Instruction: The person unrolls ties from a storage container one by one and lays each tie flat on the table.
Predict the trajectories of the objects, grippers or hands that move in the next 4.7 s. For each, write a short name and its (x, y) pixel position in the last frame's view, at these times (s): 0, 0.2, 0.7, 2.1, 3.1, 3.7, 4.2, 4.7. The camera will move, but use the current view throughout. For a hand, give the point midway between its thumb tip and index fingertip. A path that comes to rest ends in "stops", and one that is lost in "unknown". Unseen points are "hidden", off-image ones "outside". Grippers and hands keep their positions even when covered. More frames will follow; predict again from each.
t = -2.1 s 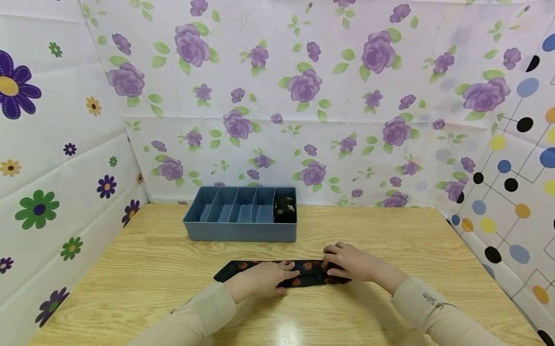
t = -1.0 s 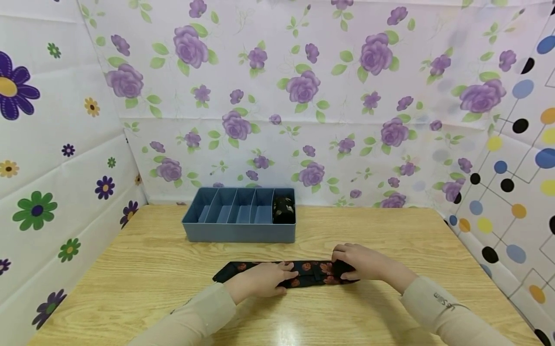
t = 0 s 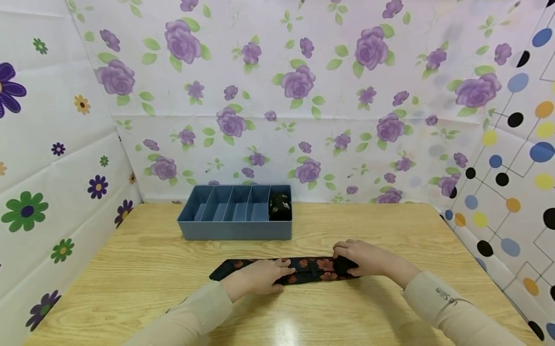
black tie with red flowers: (298, 270) (299, 270) (300, 270) (290, 270) (279, 270) (288, 270) (294, 270) (298, 272)
left hand: (287, 278) (287, 278) (290, 275) (276, 276) (266, 275) (280, 272) (286, 273) (292, 274)
right hand: (336, 262) (337, 262) (340, 263) (331, 265) (322, 263) (322, 265) (325, 264) (329, 264)

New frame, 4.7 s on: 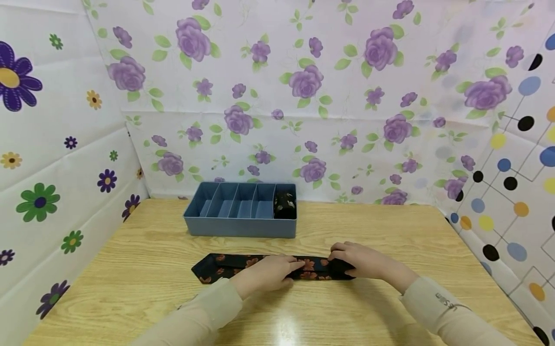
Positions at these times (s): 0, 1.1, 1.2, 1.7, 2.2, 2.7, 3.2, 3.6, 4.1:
right hand: (332, 264) (338, 263) (339, 263) (341, 262) (346, 264) (348, 265) (353, 264) (357, 265) (360, 266)

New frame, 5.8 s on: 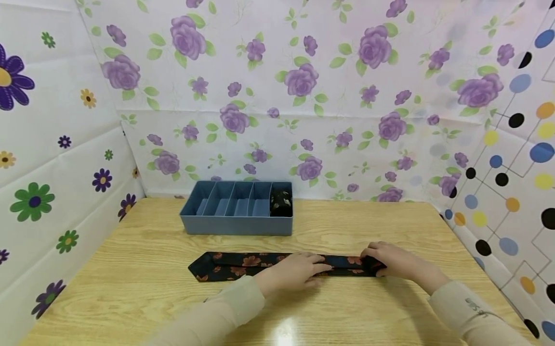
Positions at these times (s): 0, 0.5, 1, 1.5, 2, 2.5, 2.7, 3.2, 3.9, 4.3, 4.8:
black tie with red flowers: (279, 259) (288, 261) (290, 260) (288, 259) (288, 259) (282, 259) (280, 259) (277, 259) (270, 258) (267, 259) (265, 259)
left hand: (323, 273) (333, 276) (331, 276) (327, 272) (325, 271) (318, 271) (317, 272) (312, 271) (305, 270) stops
right hand: (362, 265) (365, 263) (367, 263) (374, 262) (372, 261) (369, 259) (369, 261) stops

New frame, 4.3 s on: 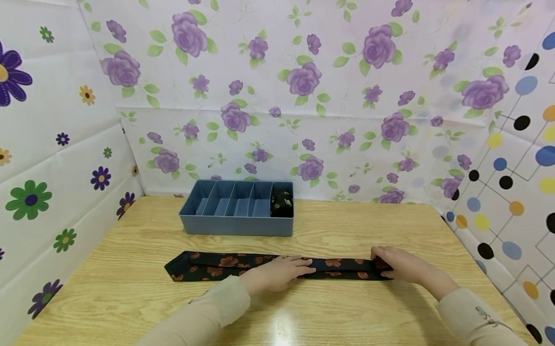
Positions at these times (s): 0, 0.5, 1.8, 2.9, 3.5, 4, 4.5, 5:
black tie with red flowers: (267, 259) (265, 260) (282, 265) (285, 265) (287, 266) stops
left hand: (302, 272) (306, 272) (351, 271) (347, 273) (347, 274) (345, 273) stops
right hand: (370, 266) (368, 266) (369, 266) (380, 270) (385, 271) (388, 266) (395, 267) (400, 268)

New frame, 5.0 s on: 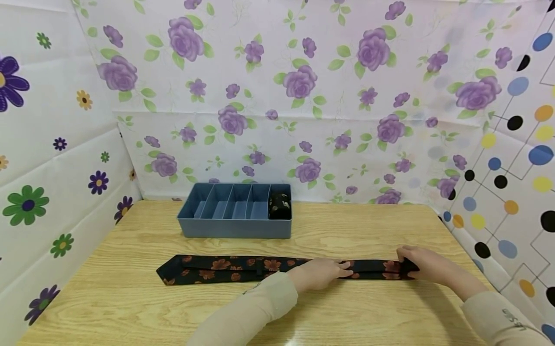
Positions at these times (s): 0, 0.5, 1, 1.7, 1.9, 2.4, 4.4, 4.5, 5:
black tie with red flowers: (287, 265) (288, 265) (289, 265) (290, 265) (290, 265) (292, 264) (302, 267) stops
left hand: (339, 273) (339, 273) (339, 273) (340, 273) (339, 272) (339, 272) (340, 285) (339, 286) (326, 293)
right hand: (397, 268) (400, 269) (403, 269) (408, 270) (409, 267) (416, 268) (433, 269) (433, 270) (425, 268)

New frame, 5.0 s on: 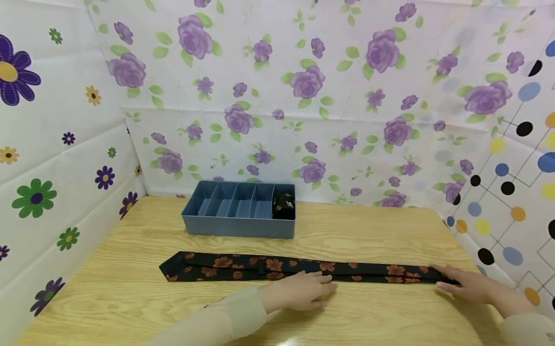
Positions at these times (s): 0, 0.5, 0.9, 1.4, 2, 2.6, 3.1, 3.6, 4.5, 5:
left hand: (329, 294) (320, 288) (314, 266) (285, 233) (255, 210) (242, 202) (251, 202) stops
right hand: (428, 272) (399, 265) (373, 250) (342, 239) (308, 213) (287, 201) (278, 203) (275, 208) (277, 209) (277, 213)

